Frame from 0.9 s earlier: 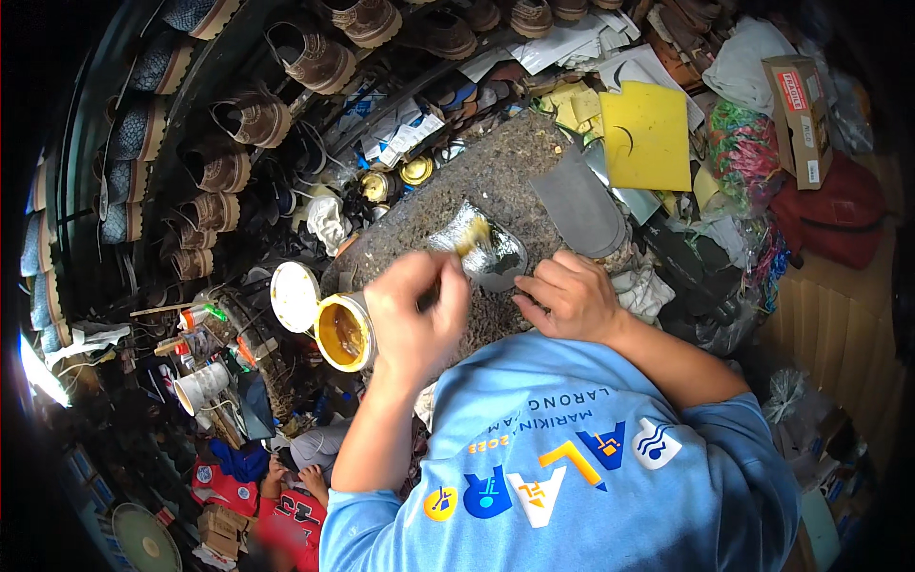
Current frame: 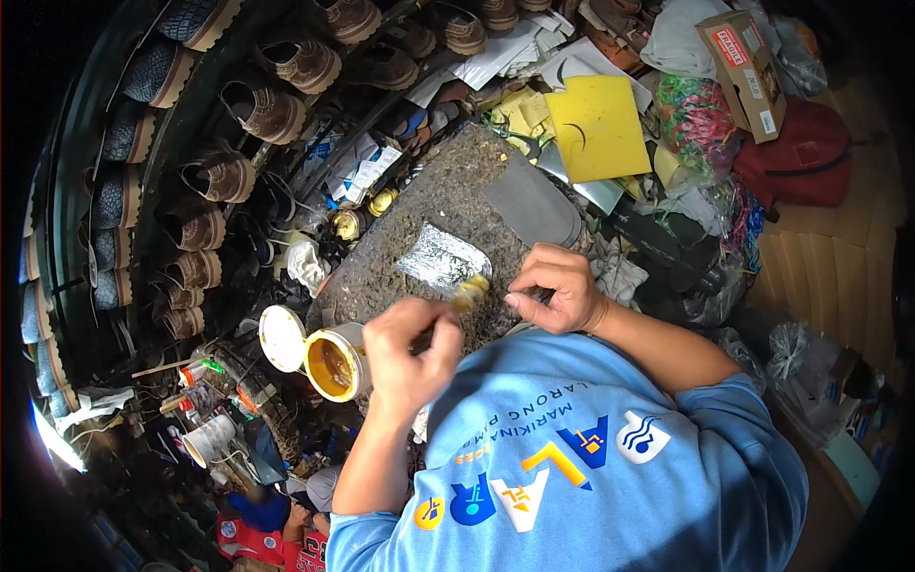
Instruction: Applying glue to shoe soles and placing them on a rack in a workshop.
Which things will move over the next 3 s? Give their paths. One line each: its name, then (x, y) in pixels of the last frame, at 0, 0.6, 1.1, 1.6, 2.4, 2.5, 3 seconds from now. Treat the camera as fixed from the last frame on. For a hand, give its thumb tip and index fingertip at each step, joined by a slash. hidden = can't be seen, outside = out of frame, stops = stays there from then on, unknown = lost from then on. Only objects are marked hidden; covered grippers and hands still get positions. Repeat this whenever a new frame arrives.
small glue brush: (455, 305) (461, 309) (415, 312) (438, 314) (376, 261) (405, 261) (412, 295)
left hand: (443, 311)/(445, 308) (454, 326)/(456, 321) (411, 336)/(415, 325) (429, 334)/(431, 333) (383, 265)/(384, 266) (395, 262)/(397, 259) (394, 296)/(399, 292)
right hand: (510, 297)/(520, 292) (511, 293)/(520, 289) (513, 289)/(517, 287) (507, 291)/(510, 280) (493, 308)/(495, 244) (492, 308)/(496, 244) (491, 308)/(498, 253)

